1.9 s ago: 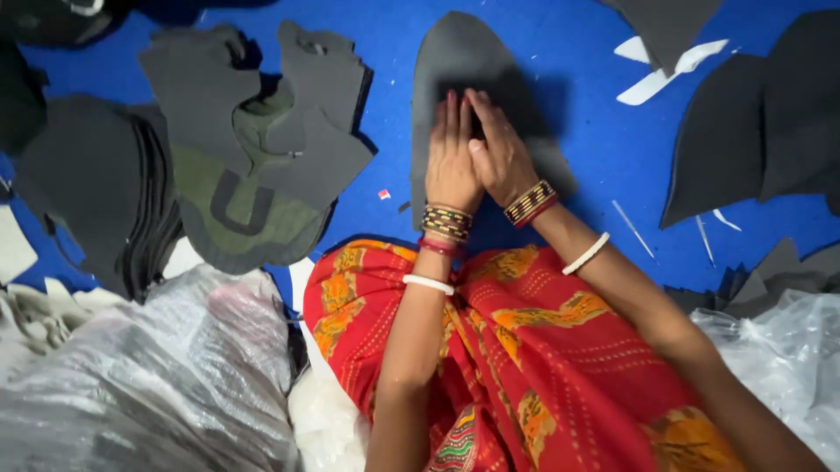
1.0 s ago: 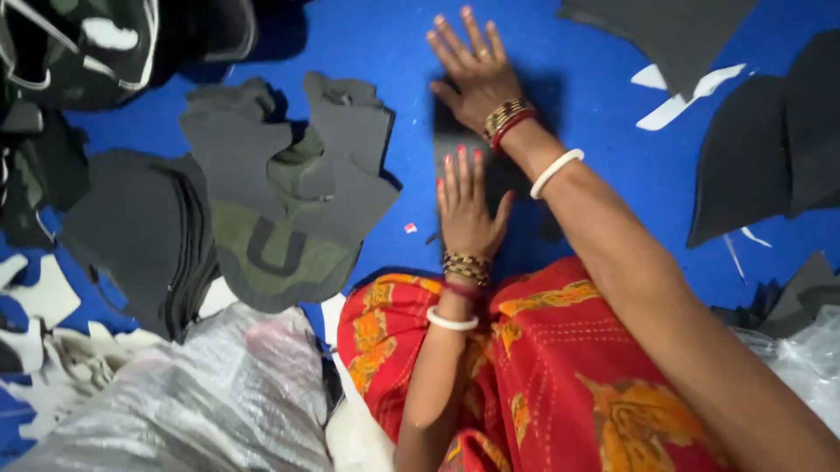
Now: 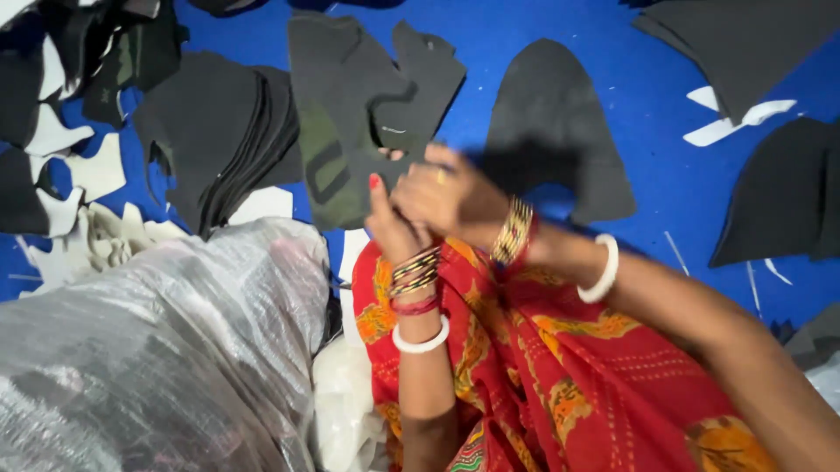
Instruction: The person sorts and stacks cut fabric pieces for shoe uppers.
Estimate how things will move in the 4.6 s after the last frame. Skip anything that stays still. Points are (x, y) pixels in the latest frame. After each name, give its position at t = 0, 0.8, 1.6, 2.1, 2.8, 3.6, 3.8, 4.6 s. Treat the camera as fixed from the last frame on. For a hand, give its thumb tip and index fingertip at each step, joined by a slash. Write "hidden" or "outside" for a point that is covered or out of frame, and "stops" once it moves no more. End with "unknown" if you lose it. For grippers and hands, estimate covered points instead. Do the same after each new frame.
green and grey shoe upper: (357, 138) (593, 119) (686, 3) (686, 3) hidden hidden hidden hidden
dark grey fabric toe piece: (735, 46) (735, 46) outside (714, 33) (603, 77) (579, 92) stops
left hand: (377, 183)/(390, 161) (511, 183)/(495, 161) (504, 162)/(493, 141) (575, 149)/(533, 76) (538, 124)/(538, 91) (509, 126)/(498, 118) (511, 127)/(502, 121) (566, 150)/(548, 108)
right hand: (411, 204)/(403, 200) (602, 172)/(623, 142) outside (666, 95)/(684, 62) (596, 99)/(623, 66) (608, 101)/(630, 87) (612, 98)/(640, 84) (543, 106)/(553, 63)

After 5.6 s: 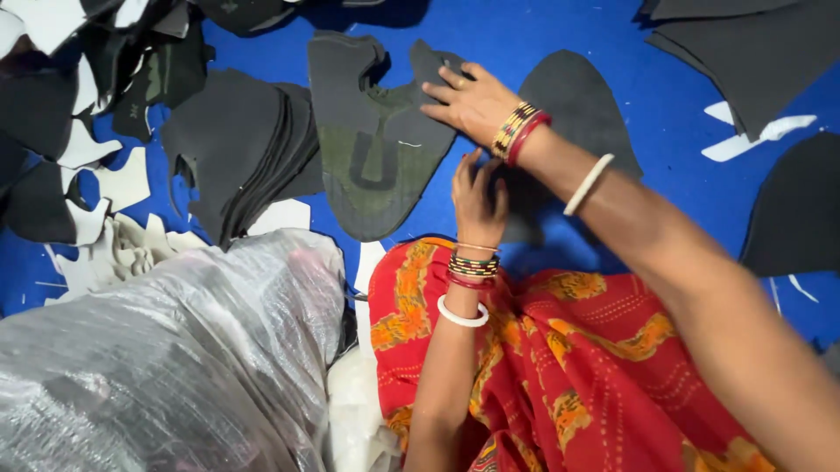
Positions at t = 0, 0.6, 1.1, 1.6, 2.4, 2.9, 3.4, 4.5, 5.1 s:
green and grey shoe upper: (381, 138) (351, 107) (561, 158) (596, 148) (593, 154) (593, 154) (593, 154) hidden hidden
dark grey fabric toe piece: (748, 59) (748, 59) (748, 59) (748, 59) (748, 59) outside (610, 164) (588, 116) (586, 115)
left hand: (501, 184)/(498, 161) (492, 177)/(456, 151) (519, 198)/(548, 168) (543, 238)/(565, 198) (524, 183)/(496, 150) (562, 170)/(535, 119) (560, 187)/(562, 158) (521, 138)/(512, 128) (544, 151)/(532, 120)
right hand: (455, 114)/(426, 101) (550, 28)/(537, 8) (639, 269)/(623, 228) (769, 205)/(817, 106) (732, 50)/(800, 32) (813, 12)/outside (624, 162)/(657, 119) (625, 119)/(653, 97) (547, 151)/(564, 115)

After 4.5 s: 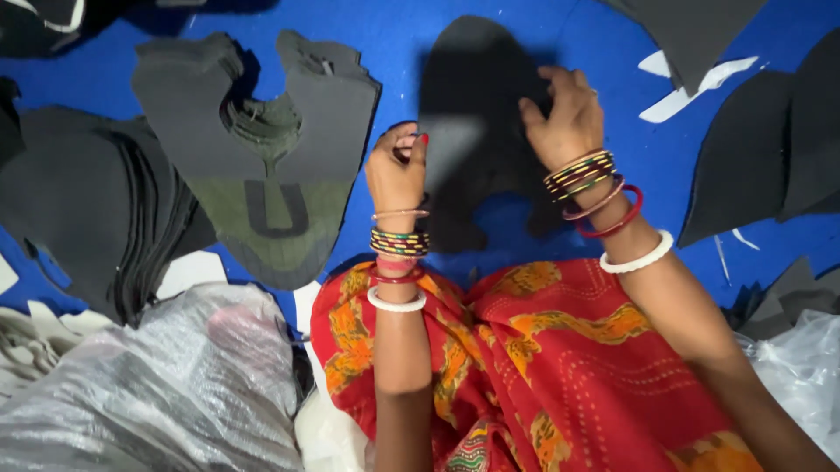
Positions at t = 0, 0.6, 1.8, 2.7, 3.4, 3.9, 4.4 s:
green and grey shoe upper: (266, 170) (266, 170) (266, 170) (270, 164) (443, 176) (492, 136) (491, 146)
dark grey fabric toe piece: (689, 29) (689, 29) (689, 29) (689, 29) (689, 29) (689, 29) outside
left hand: (422, 137)/(410, 127) (447, 150)/(425, 119) (478, 161)/(445, 121) (428, 186)/(413, 168) (456, 223)/(427, 158) (446, 189)/(428, 162) (475, 204)/(408, 161)
right hand: (522, 101)/(545, 72) (445, 156)/(454, 115) (437, 102)/(426, 44) (337, 157)/(331, 151) (479, 274)/(476, 239) (537, 160)/(558, 130) outside

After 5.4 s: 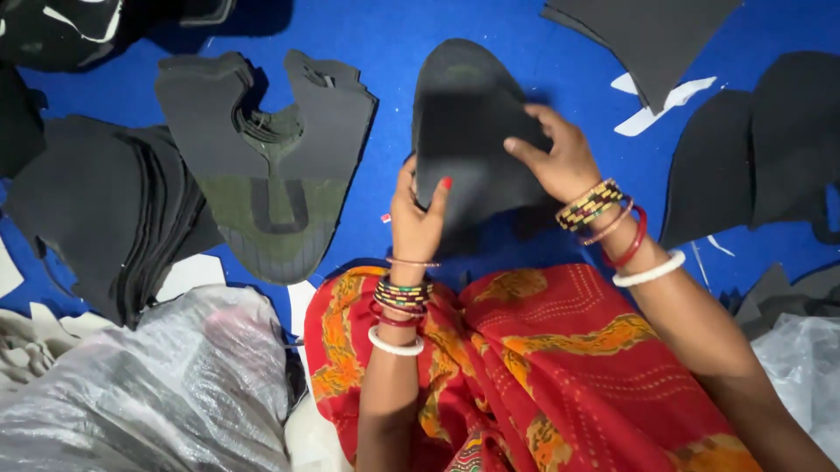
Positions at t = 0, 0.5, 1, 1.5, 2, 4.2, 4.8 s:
dark grey fabric toe piece: (475, 151) (475, 119) (473, 111) (463, 124) (463, 124) (463, 124) hidden
green and grey shoe upper: (272, 170) (272, 170) (272, 170) (272, 170) (272, 170) hidden (486, 127)
left hand: (447, 179)/(424, 151) (438, 146)/(413, 113) (429, 145)/(409, 132) (413, 143)/(407, 138) (525, 161)/(487, 104) (378, 196)/(329, 176) (448, 182)/(440, 147)
right hand: (507, 145)/(527, 110) (504, 110)/(519, 76) (497, 105)/(528, 78) (505, 110)/(527, 65) (482, 137)/(488, 89) unknown

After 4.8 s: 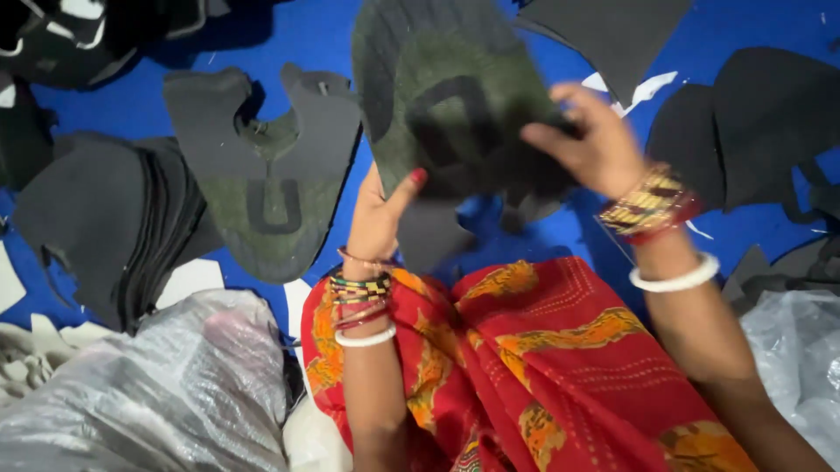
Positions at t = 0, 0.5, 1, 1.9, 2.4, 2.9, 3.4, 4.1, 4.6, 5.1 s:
green and grey shoe upper: (453, 118) (459, 139) (459, 139) (459, 139) hidden hidden hidden hidden hidden hidden
dark grey fabric toe piece: (617, 37) (617, 37) outside (444, 106) (439, 98) stops
green and grey shoe upper: (269, 173) (269, 173) (269, 173) (269, 173) (269, 173) (269, 173) (269, 173) (269, 173) (269, 173) (250, 159)
left hand: (419, 174)/(410, 141) (452, 208)/(381, 155) (468, 211)/(388, 147) (397, 152)/(389, 128) (394, 145)/(382, 140) (384, 129)/(371, 131) (431, 149)/(406, 110) (456, 153)/(418, 114) (414, 195)/(368, 176) (392, 197)/(373, 183)
right hand: (532, 138)/(543, 105) (535, 69)/(560, 61) outside (481, 99)/(494, 78) (477, 98)/(500, 83) (484, 90)/(508, 73) (399, 171)/(407, 113) (396, 76)/(393, 21) (356, 139)/(329, 82) (322, 175)/(301, 168)

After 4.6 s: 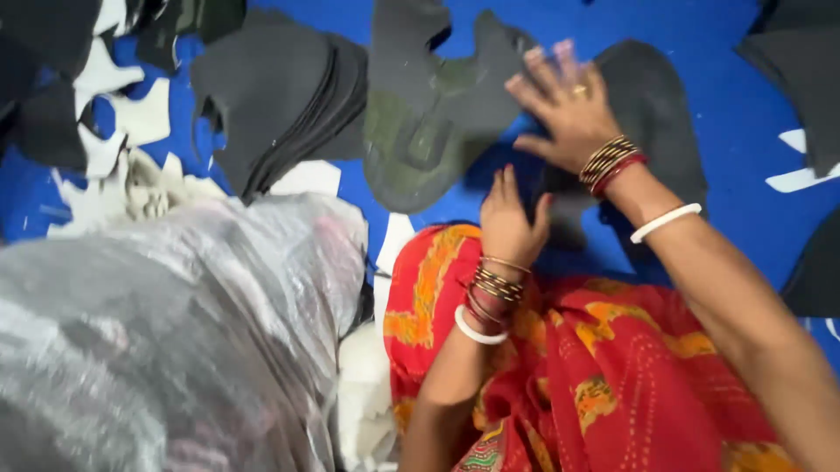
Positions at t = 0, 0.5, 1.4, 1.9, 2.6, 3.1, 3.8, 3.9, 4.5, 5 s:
green and grey shoe upper: (433, 105) (426, 100) (549, 117) (634, 128) (645, 124) (645, 124) (645, 124) (645, 124) hidden hidden
dark grey fabric toe piece: (807, 79) (807, 79) (807, 79) (807, 79) (807, 79) outside (639, 108) (650, 96) (648, 89) (638, 88)
left hand: (552, 191)/(514, 158) (528, 186)/(514, 166) (505, 167)/(473, 133) (572, 176)/(585, 117) (583, 181)/(538, 116) (561, 140)/(539, 87) (567, 141)/(568, 105) (577, 121)/(582, 87) (570, 117)/(556, 80) (546, 120)/(538, 111)
right hand: (521, 119)/(525, 56) (472, 140)/(456, 127) unknown

